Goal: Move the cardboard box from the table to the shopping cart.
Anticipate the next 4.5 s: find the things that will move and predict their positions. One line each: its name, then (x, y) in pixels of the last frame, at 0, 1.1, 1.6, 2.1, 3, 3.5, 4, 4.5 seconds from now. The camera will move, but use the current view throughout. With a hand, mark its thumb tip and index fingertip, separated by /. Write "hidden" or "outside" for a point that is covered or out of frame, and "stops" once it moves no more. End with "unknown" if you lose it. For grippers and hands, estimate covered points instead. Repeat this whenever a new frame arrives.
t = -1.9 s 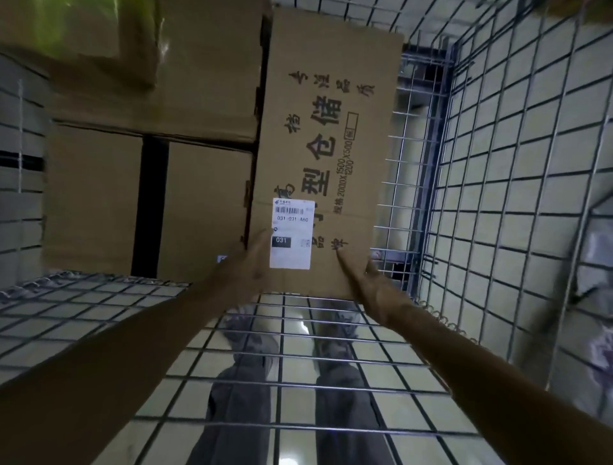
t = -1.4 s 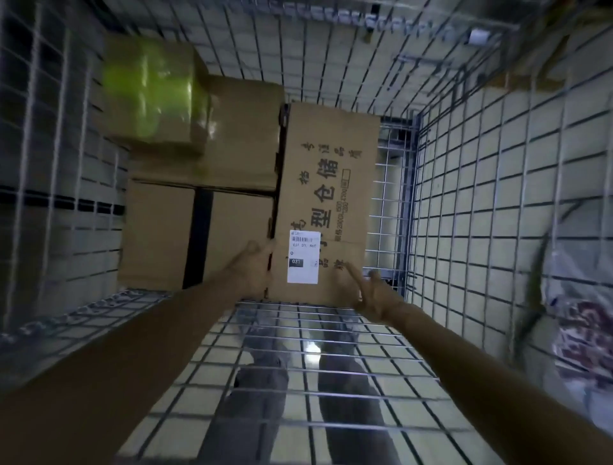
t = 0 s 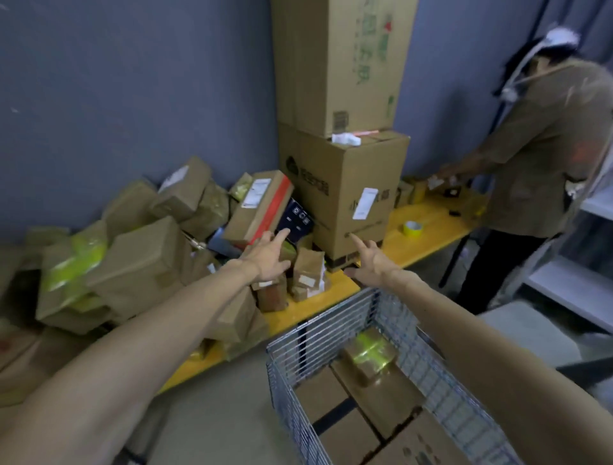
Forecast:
narrow cardboard box with red tape: (260, 208) (243, 198) (255, 198) (256, 197) (258, 191) (250, 189) (261, 203) (367, 266)
left hand: (291, 260)/(286, 226) (226, 231)/(222, 206) (235, 232)/(231, 206) (233, 240)/(236, 205) (253, 239)/(247, 201) (246, 235)/(240, 198) (247, 256)/(253, 209) (329, 319)/(355, 262)
right hand: (344, 268)/(352, 231) (259, 226)/(265, 195) (259, 232)/(262, 201) (255, 245)/(268, 207) (260, 239)/(267, 196) (246, 238)/(263, 197) (248, 261)/(278, 216) (325, 313)/(378, 279)

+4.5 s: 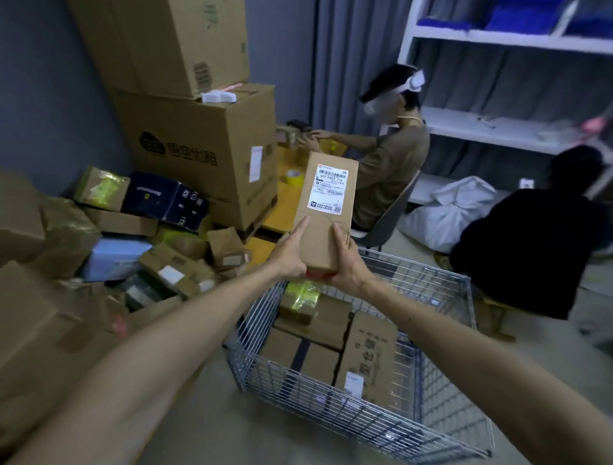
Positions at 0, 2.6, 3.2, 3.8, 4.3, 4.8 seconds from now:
narrow cardboard box with red tape: (327, 212) (411, 351) stops
left hand: (307, 275)/(306, 215) (408, 382)/(400, 349) (399, 382)/(401, 357) unknown
right hand: (305, 270)/(332, 221) (417, 350)/(417, 356) (416, 362)/(417, 364) unknown

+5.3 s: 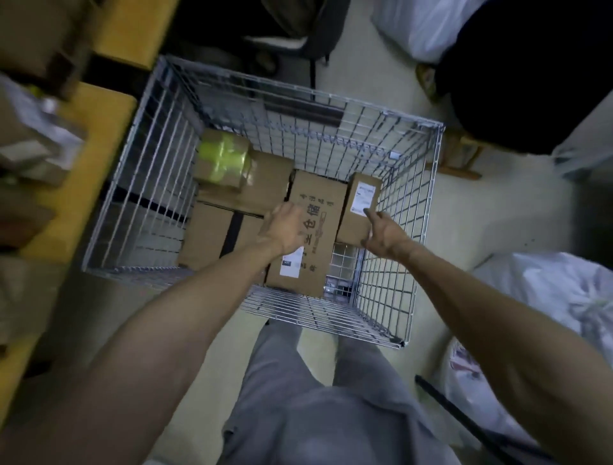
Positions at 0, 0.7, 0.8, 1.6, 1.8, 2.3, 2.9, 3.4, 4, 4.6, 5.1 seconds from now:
left hand: (303, 231)/(301, 205) (210, 270)/(162, 221) (139, 304)/(72, 250) unknown
right hand: (360, 243)/(365, 206) (310, 222)/(289, 154) (262, 235)/(236, 167) unknown

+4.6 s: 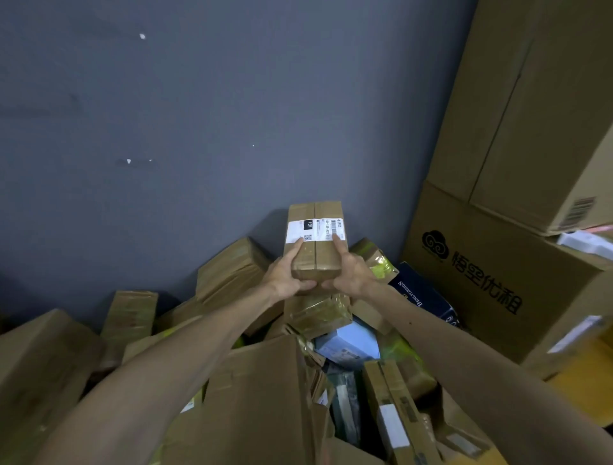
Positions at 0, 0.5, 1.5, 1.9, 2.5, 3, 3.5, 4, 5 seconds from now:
small cardboard box with white label across it: (315, 239) (343, 220) outside hidden hidden outside outside outside outside
left hand: (317, 286)/(300, 239) (339, 281)/(324, 222) outside unknown
right hand: (323, 284)/(337, 231) (349, 282)/(372, 219) outside unknown

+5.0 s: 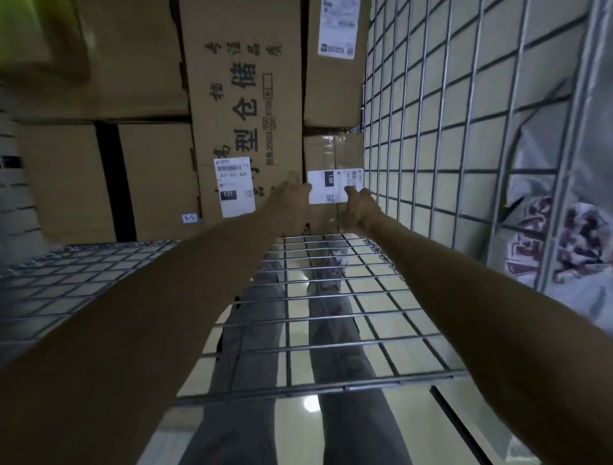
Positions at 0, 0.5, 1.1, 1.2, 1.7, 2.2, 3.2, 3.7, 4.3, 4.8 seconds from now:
small cardboard box with white label across it: (334, 180) (340, 199) stops
left hand: (308, 218)/(306, 203) (236, 212)/(215, 153) unknown
right hand: (339, 208)/(351, 195) (332, 199)/(335, 144) unknown

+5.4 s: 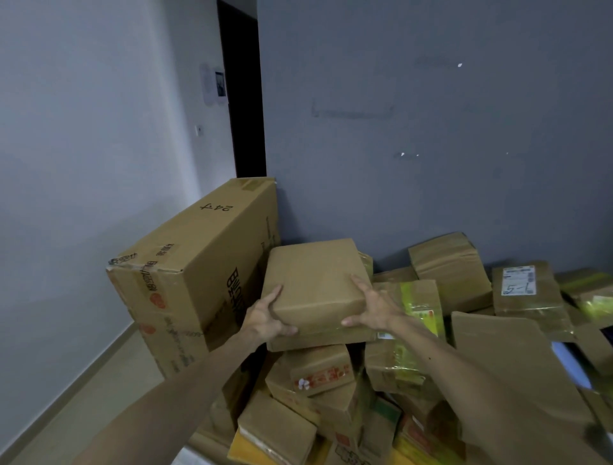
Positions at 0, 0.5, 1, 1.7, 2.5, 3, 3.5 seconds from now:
wide plain cardboard box: (318, 291) (328, 264) (374, 237) outside hidden outside outside
left hand: (299, 332)/(278, 287) (312, 313)/(291, 261) (327, 298)/(321, 227) outside/(611, 321) unknown
right hand: (340, 324)/(353, 272) (362, 308)/(378, 253) (400, 312)/(440, 248) outside unknown

